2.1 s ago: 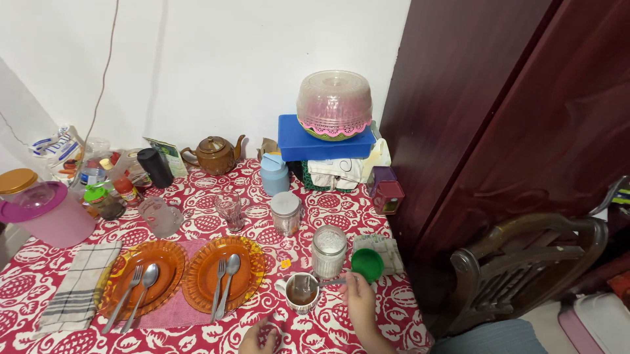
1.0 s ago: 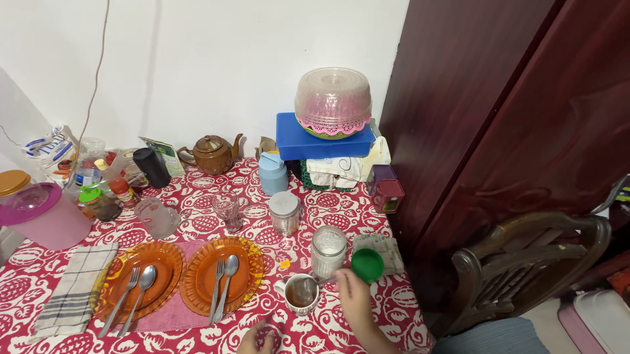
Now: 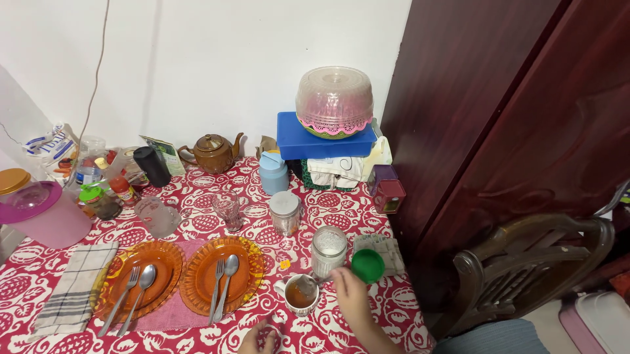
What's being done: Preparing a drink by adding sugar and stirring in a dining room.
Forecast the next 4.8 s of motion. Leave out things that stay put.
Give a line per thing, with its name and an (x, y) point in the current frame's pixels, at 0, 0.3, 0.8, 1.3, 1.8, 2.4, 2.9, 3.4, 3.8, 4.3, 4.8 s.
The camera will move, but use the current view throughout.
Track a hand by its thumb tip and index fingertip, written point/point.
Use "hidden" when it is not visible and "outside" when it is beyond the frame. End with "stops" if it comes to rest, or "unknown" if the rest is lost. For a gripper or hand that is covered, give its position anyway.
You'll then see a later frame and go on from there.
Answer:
right hand: (335, 274)/(330, 274) (324, 277)/(322, 276) (352, 269)/(342, 273) (327, 278)/(325, 277) (354, 273)/(343, 277) (332, 279)/(326, 280) (343, 273)/(336, 273) (326, 282)/(323, 281) (352, 275)/(343, 278) (320, 286)/(318, 282) (352, 273)/(342, 277)

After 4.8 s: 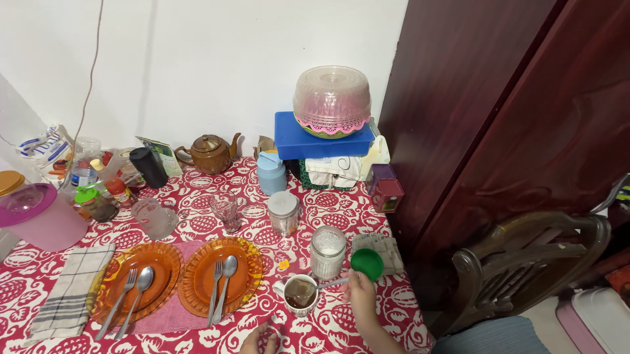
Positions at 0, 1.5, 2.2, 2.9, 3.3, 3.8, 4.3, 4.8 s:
right hand: (351, 271)/(342, 275) (330, 277)/(326, 278) (333, 277)/(329, 275) (347, 273)/(339, 276) (325, 280)/(322, 279) (350, 273)/(341, 275) (330, 279)/(325, 281) (342, 273)/(335, 275)

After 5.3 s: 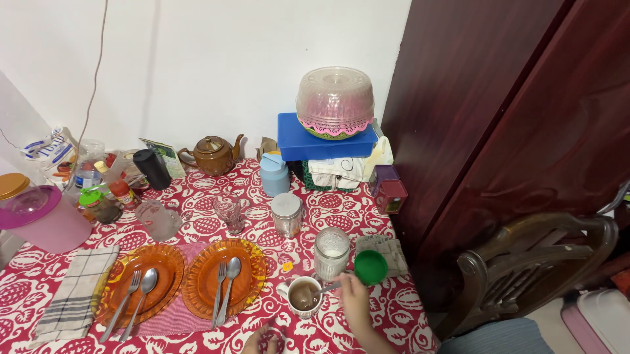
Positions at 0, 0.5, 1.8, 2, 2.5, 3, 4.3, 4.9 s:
right hand: (341, 277)/(334, 279) (339, 277)/(333, 276) (351, 274)/(341, 277) (348, 275)/(340, 275) (325, 288)/(323, 283) (330, 284)/(327, 280) (325, 288)/(324, 285) (351, 273)/(343, 275)

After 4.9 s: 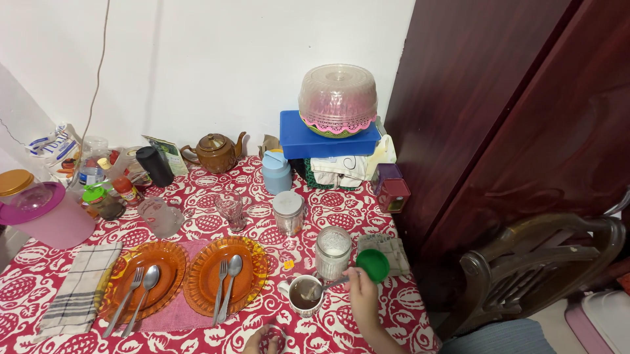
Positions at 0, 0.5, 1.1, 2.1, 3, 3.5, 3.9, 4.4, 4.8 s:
metal spoon: (333, 283) (317, 288) (315, 289) (320, 279) (330, 286) (324, 278) (314, 289) (329, 282) (319, 288)
right hand: (352, 271)/(344, 273) (324, 286)/(322, 283) (320, 287)/(319, 284) (333, 279)/(329, 276) (345, 272)/(337, 276) (338, 274)/(332, 272) (320, 292)/(319, 288) (341, 273)/(335, 274) (325, 283)/(322, 281)

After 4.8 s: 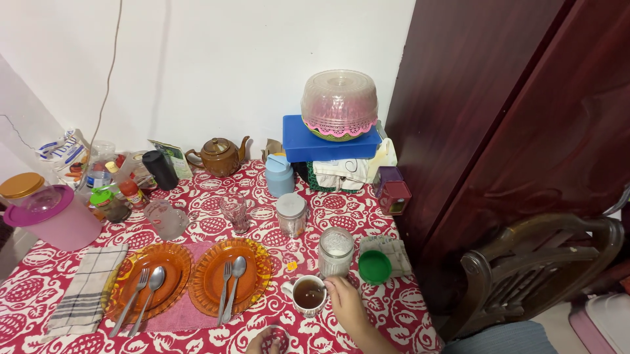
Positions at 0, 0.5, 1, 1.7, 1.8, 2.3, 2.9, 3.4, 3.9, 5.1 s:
metal spoon: (322, 288) (334, 282) (323, 286) (333, 278) (329, 280) (331, 287) (337, 282) (337, 280) (336, 280) (340, 274)
tea bag with yellow tag: (309, 294) (310, 292) (310, 291) (309, 288) (309, 290) (308, 293) (309, 288) (307, 287) (306, 287) (306, 279)
right hand: (328, 283)/(325, 281) (355, 269)/(345, 273) (331, 281)/(328, 278) (352, 269)/(343, 271) (344, 274)/(338, 274) (343, 275)/(337, 277) (363, 269)/(351, 274) (365, 271)/(353, 273) (366, 272)/(354, 273) (373, 266)/(359, 269)

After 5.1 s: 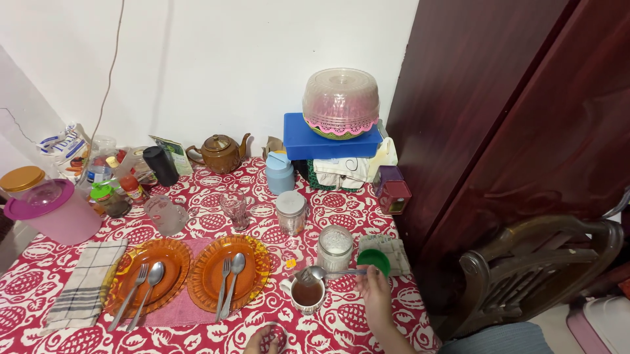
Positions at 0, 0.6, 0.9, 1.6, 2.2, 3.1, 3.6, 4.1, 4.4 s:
tea bag with yellow tag: (306, 277) (306, 278) (308, 279) (309, 282) (310, 283) (308, 290) stops
left hand: (277, 336)/(267, 325) (276, 335)/(266, 325) (276, 333)/(267, 323) (264, 325)/(260, 315) (283, 265)/(280, 258) (285, 268)/(283, 262) (296, 271)/(298, 270) (301, 279)/(297, 274) (300, 272)/(293, 266)

